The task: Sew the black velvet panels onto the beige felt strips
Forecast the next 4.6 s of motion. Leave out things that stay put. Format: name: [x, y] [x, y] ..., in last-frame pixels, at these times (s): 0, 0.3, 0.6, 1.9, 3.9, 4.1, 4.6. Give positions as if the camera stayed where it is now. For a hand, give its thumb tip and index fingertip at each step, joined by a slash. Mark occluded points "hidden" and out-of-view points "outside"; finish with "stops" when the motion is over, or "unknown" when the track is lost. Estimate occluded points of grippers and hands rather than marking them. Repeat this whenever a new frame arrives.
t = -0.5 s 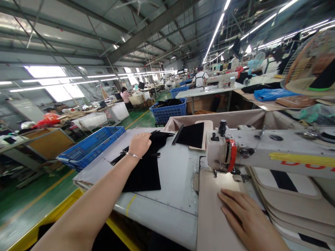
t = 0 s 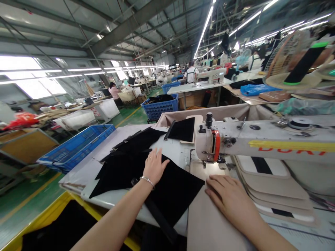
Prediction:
beige felt strip: [210, 215] [210, 219] [223, 225] [226, 227] [220, 190] [219, 189] [218, 183]
black velvet panel: [173, 192] [174, 198] [186, 214] [191, 212] [187, 181] [187, 180] [186, 174]
left hand: [168, 162]/[165, 154] [169, 157]/[168, 156] [199, 172]/[201, 170] [202, 177]/[207, 172] [205, 221]/[211, 219] [204, 219]/[209, 218] [206, 220]/[214, 197]
right hand: [210, 192]/[207, 183] [212, 190]/[206, 177] stops

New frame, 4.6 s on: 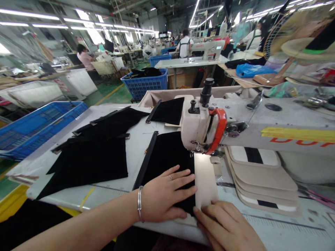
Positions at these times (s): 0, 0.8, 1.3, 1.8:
beige felt strip: [205, 176] [203, 162] [200, 157] [198, 156]
black velvet panel: [169, 165] [170, 143] [169, 130] [169, 128]
left hand: [188, 220]/[198, 192] [189, 183]/[195, 179] [188, 162]/[192, 161] [186, 157]/[192, 158]
right hand: [207, 225]/[196, 211] [203, 194]/[196, 183] [198, 181]/[196, 163] [196, 177]/[195, 159]

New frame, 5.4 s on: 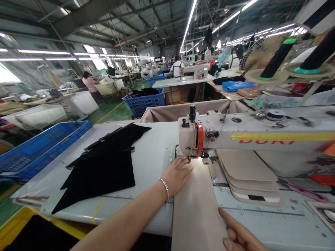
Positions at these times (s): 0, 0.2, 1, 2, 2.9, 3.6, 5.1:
beige felt strip: [198, 208] [196, 204] [192, 199] [196, 214] [210, 223] [209, 225] [207, 200]
black velvet panel: [123, 137] [123, 137] [130, 136] hidden [175, 212] [174, 212] [173, 195]
left hand: [191, 174]/[196, 167] [191, 175]/[196, 168] [131, 148]/[134, 146] unknown

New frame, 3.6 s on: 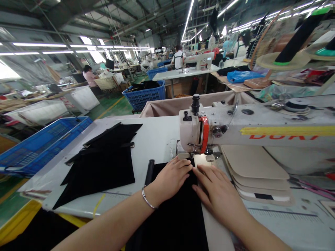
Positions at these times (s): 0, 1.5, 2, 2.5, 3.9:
beige felt strip: [212, 223] [210, 198] [207, 184] [206, 175] [200, 159]
black velvet panel: [175, 209] [174, 192] [173, 176] [173, 167] [170, 135]
left hand: [189, 173]/[194, 166] [192, 198]/[200, 180] [193, 224]/[202, 218] [191, 213]/[200, 209] [188, 161]/[191, 162]

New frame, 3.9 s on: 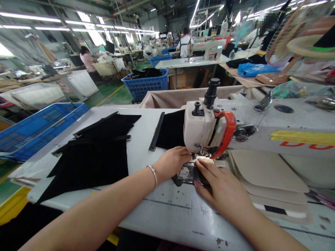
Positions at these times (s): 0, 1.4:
beige felt strip: [203, 160] [188, 101]
black velvet panel: [171, 130] [169, 101]
left hand: [190, 161]/[193, 162] [182, 153]/[189, 146]
right hand: [199, 181]/[197, 163] [256, 178]/[249, 162]

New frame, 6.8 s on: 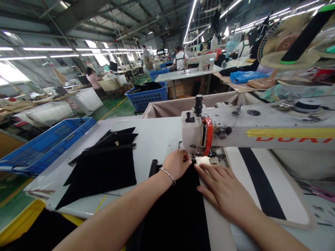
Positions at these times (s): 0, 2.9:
beige felt strip: [217, 222] [209, 179]
black velvet panel: [177, 209] [174, 168]
left hand: [189, 161]/[189, 161] [195, 210]/[201, 209]
right hand: [200, 189]/[196, 167] [215, 219]/[204, 213]

